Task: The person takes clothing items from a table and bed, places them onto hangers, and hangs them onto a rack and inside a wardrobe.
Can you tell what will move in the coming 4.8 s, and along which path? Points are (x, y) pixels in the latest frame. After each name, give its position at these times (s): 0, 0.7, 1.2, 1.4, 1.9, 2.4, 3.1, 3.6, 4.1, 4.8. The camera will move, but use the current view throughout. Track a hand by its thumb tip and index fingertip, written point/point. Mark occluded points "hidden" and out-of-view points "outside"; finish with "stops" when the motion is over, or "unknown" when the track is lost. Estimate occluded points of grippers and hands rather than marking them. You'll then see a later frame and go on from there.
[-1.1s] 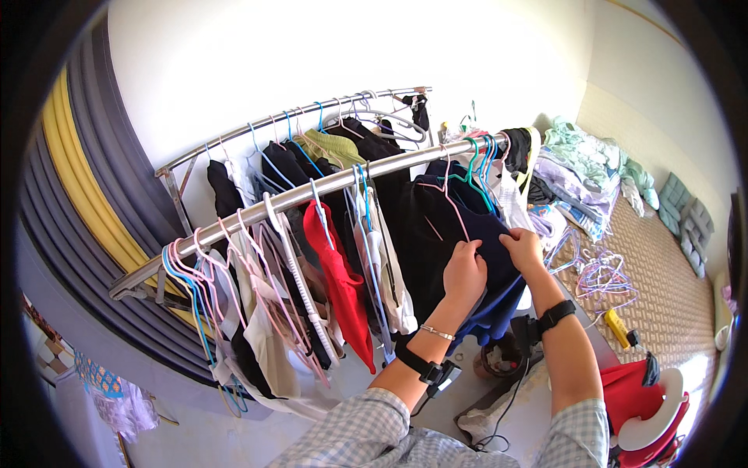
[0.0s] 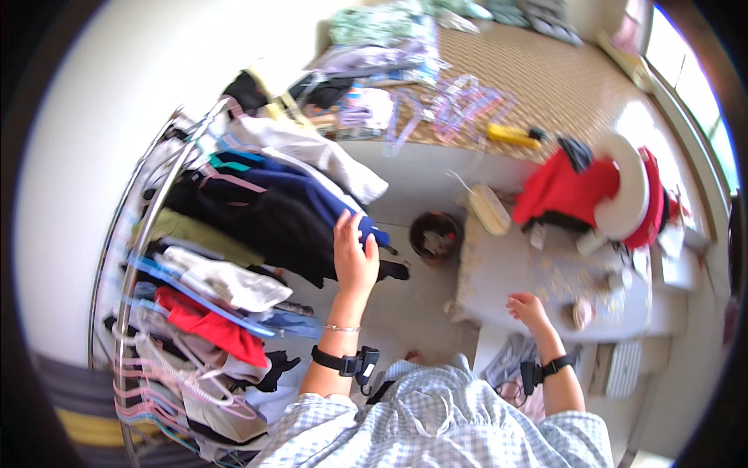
purple wire hanger: hidden (488, 113) (488, 113) (488, 113) (487, 110) (502, 79) (587, 351) (555, 419) (531, 387) (525, 388)
grey garment: (510, 360) (510, 360) (510, 360) (510, 360) (510, 360) (510, 360) (510, 360) (510, 360) (510, 360) (539, 354)
left hand: (370, 239)/(360, 217) (489, 290)/(489, 284) (471, 215)/(471, 215) (469, 173)/(467, 173) (470, 133)/(472, 140) (455, 115)/(456, 124) (534, 325)/(530, 319) (496, 392)/(495, 388) (487, 345)/(482, 341) (503, 355)/(496, 354)
right hand: (509, 299)/(507, 298) (538, 331)/(534, 330) (535, 276)/(532, 276) (524, 252)/(520, 253) (532, 266)/(528, 269) (529, 251)/(526, 252) (589, 362)/(581, 352) (538, 437)/(535, 422) (506, 400)/(500, 396) (500, 405)/(493, 403)

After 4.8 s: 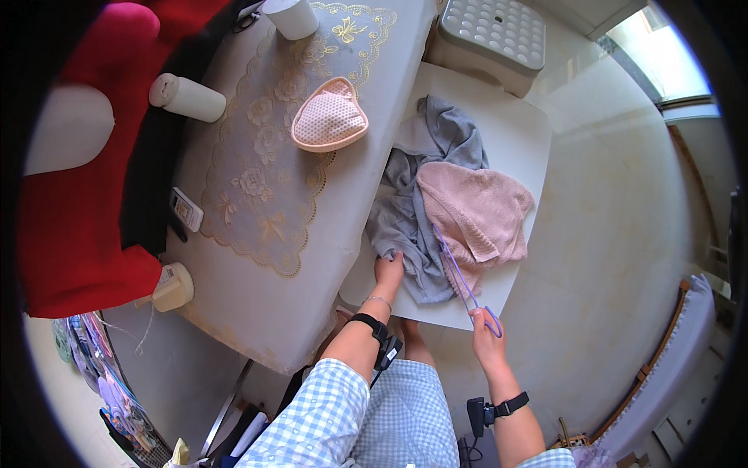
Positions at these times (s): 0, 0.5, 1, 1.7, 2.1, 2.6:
purple wire hanger: (463, 287) (506, 280) (473, 369) hidden hidden outside
left hand: (402, 249)/(398, 256) (432, 304)/(440, 274) unknown
right hand: (480, 312)/(474, 315) (512, 306)/(503, 308) (523, 352)/(518, 347) unknown

